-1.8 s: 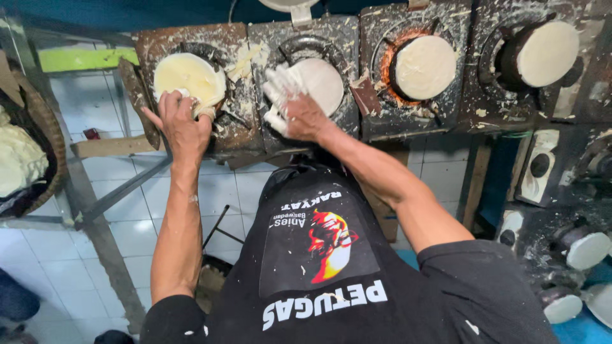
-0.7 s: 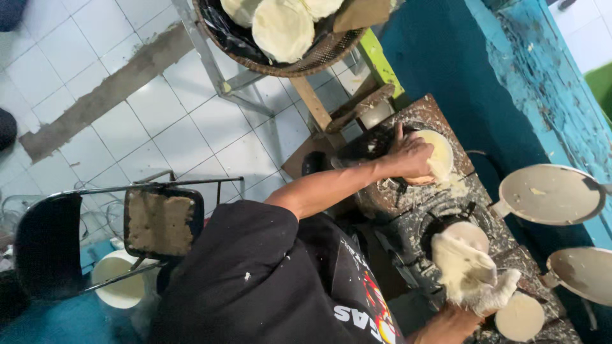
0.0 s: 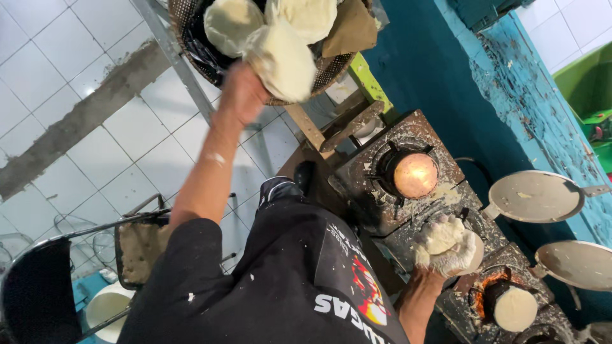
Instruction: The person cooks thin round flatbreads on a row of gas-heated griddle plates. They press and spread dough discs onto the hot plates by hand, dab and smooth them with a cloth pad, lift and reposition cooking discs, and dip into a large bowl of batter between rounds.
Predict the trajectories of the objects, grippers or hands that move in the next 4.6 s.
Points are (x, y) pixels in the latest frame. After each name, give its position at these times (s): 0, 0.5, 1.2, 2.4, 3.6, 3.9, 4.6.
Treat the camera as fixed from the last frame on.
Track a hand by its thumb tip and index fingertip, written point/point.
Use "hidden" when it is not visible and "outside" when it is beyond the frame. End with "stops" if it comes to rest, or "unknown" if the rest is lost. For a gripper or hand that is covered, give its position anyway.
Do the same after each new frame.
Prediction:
lump of sticky white dough: (446, 244) (447, 249) (432, 235) (430, 172) (428, 173) (485, 198) (445, 244)
small cloth pad: hidden hidden hidden (311, 122) (376, 183) (380, 187) (369, 187)
pale yellow flatbread stack: (282, 61) (232, 22) (232, 17) (232, 23) stops
left hand: (256, 56)/(273, 49) (210, 23)/(227, 15) (227, 28)/(204, 18) (312, 132)/(314, 120) (377, 187)/(389, 171) (381, 189)/(392, 181) (366, 187)/(376, 178)
right hand: (473, 234)/(456, 222) (474, 244)/(460, 230) (451, 230)/(447, 218) (414, 176)/(422, 166) (412, 175)/(418, 161) (515, 200)/(506, 179) (464, 252)/(452, 229)

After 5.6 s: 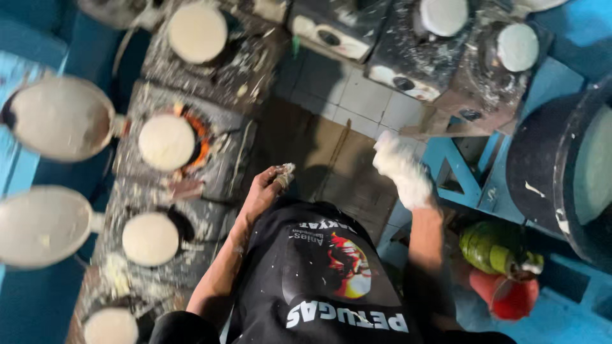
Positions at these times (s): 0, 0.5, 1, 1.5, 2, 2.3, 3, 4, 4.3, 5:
lump of sticky white dough: (400, 164) (521, 148) (541, 166) (552, 176) (534, 177) (545, 197) outside (568, 67) (502, 60) (519, 60)
small cloth pad: (284, 176) (345, 125) hidden hidden hidden (530, 83) hidden hidden hidden hidden
thin round flatbread: (517, 47) (517, 47) (517, 47) (517, 47) (517, 47) (517, 47) (507, 61) (440, 20) stops
left hand: (287, 180)/(291, 172) (346, 130)/(354, 128) (383, 136)/(379, 135) (417, 157)/(409, 154) (476, 109)/(468, 97) (529, 85)/(539, 55) (488, 88)/(508, 67) (436, 40)/(442, 27) (432, 52)/(438, 34) (454, 51)/(443, 30)
right hand: (424, 151)/(399, 154) (564, 162)/(527, 137) unknown

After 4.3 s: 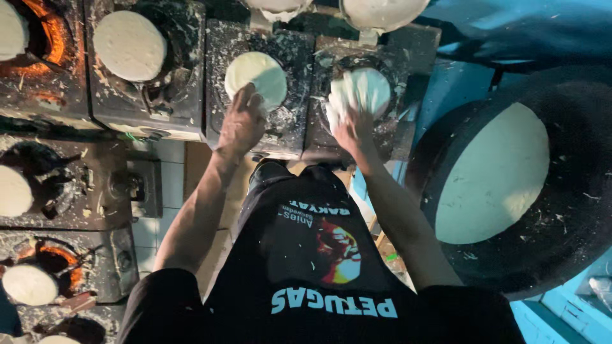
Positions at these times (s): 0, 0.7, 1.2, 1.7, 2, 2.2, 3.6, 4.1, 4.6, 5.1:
lump of sticky white dough: (354, 94) (368, 96) (368, 85) (409, 91) (444, 102) (409, 126) (340, 150) (248, 67) (274, 59) (272, 72)
thin round flatbread: (255, 80) (255, 80) (255, 80) (255, 80) (255, 80) (255, 80) (269, 68) (124, 42) stops
left hand: (262, 115)/(260, 94) (287, 106)/(268, 84) (290, 92)/(265, 79) (289, 91)/(266, 77) (269, 87)/(251, 77) (279, 94)/(258, 76) (256, 61)/(264, 52) (122, 52)/(125, 34) (150, 83)/(137, 56) (155, 76)/(130, 45)
right hand: (335, 110)/(335, 102) (350, 107)/(353, 97) (346, 98)/(350, 87) (419, 67)/(399, 69) (470, 87)/(438, 85) (441, 99)/(409, 102) (341, 154)/(328, 142) (242, 82)/(248, 68) (255, 81)/(253, 69) (250, 83)/(257, 69)

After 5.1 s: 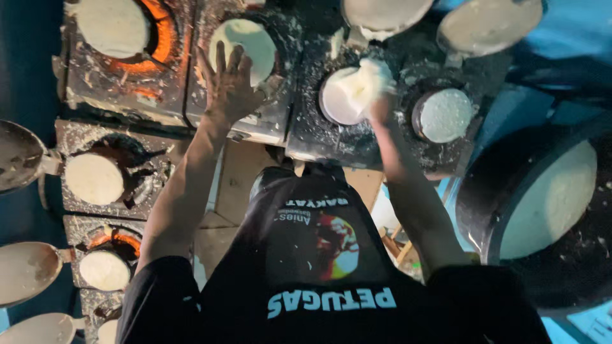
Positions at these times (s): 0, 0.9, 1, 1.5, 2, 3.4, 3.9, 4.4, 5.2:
lump of sticky white dough: (367, 84) (407, 65) (378, 62) (369, 97) (389, 111) (241, 56) (236, 82) (263, 42) (287, 27)
thin round flatbread: (242, 52) (242, 52) (242, 52) (242, 52) (242, 52) (74, 185) stops
left hand: (266, 81)/(249, 50) (263, 46)/(242, 37) (276, 41)/(244, 28) (265, 48)/(243, 32) (270, 63)/(235, 41) (117, 204)/(102, 190) (122, 202)/(90, 183) (110, 198)/(81, 181) (139, 80)/(118, 55)
right hand: (344, 93)/(351, 80) (407, 62)/(380, 54) (386, 55)/(367, 46) (392, 88)/(357, 81) (401, 89)/(373, 92) (235, 69)/(241, 55) (230, 91)/(229, 62) (239, 57)/(247, 36) outside

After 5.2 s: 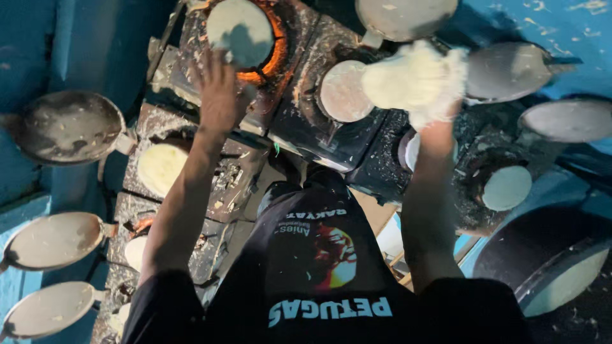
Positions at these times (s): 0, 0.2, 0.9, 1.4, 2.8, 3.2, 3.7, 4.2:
lump of sticky white dough: (413, 81) (407, 105) (294, 43) (241, 30) (266, 24) (248, 110) (147, 156) (163, 139)
thin round flatbread: (240, 32) (242, 31) (129, 127) (172, 167) (165, 166) (116, 187) (135, 256) (135, 256)
left hand: (246, 86)/(235, 59) (246, 47)/(244, 34) (142, 164)/(125, 150) (191, 188)/(182, 176) (203, 185)/(176, 172) (114, 203)/(111, 198) (159, 265)/(145, 260) (164, 257)/(150, 250)
right hand: (442, 58)/(413, 54) (433, 78)/(416, 79) (286, 47)/(286, 37) (234, 57)/(240, 41) outside (234, 78)/(219, 90) (153, 176)/(137, 158) (161, 160)/(155, 139)

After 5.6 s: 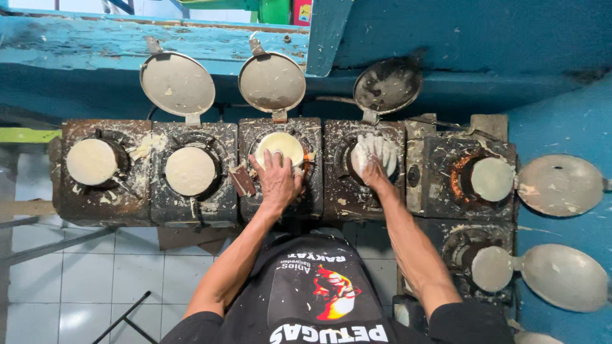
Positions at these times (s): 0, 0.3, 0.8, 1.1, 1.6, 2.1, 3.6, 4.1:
lump of sticky white dough: (374, 154) (439, 150) (416, 160) (412, 157) (418, 168) (378, 159) (377, 171) (319, 174)
thin round flatbread: (279, 153) (279, 153) (279, 153) (279, 153) (279, 153) (279, 153) (283, 163) (234, 135)
left hand: (297, 177)/(287, 163) (287, 193)/(282, 170) (274, 199)/(279, 173) (281, 188)/(283, 174) (282, 179)/(283, 168) (278, 207)/(287, 177) (280, 193)/(287, 178) (217, 147)/(219, 133)
right hand: (354, 152)/(365, 140) (417, 137)/(429, 138) (433, 146)/(409, 140) (431, 151)/(404, 148) (443, 152)/(427, 141) (372, 171)/(372, 164) (405, 162)/(387, 155) (314, 163)/(309, 160)

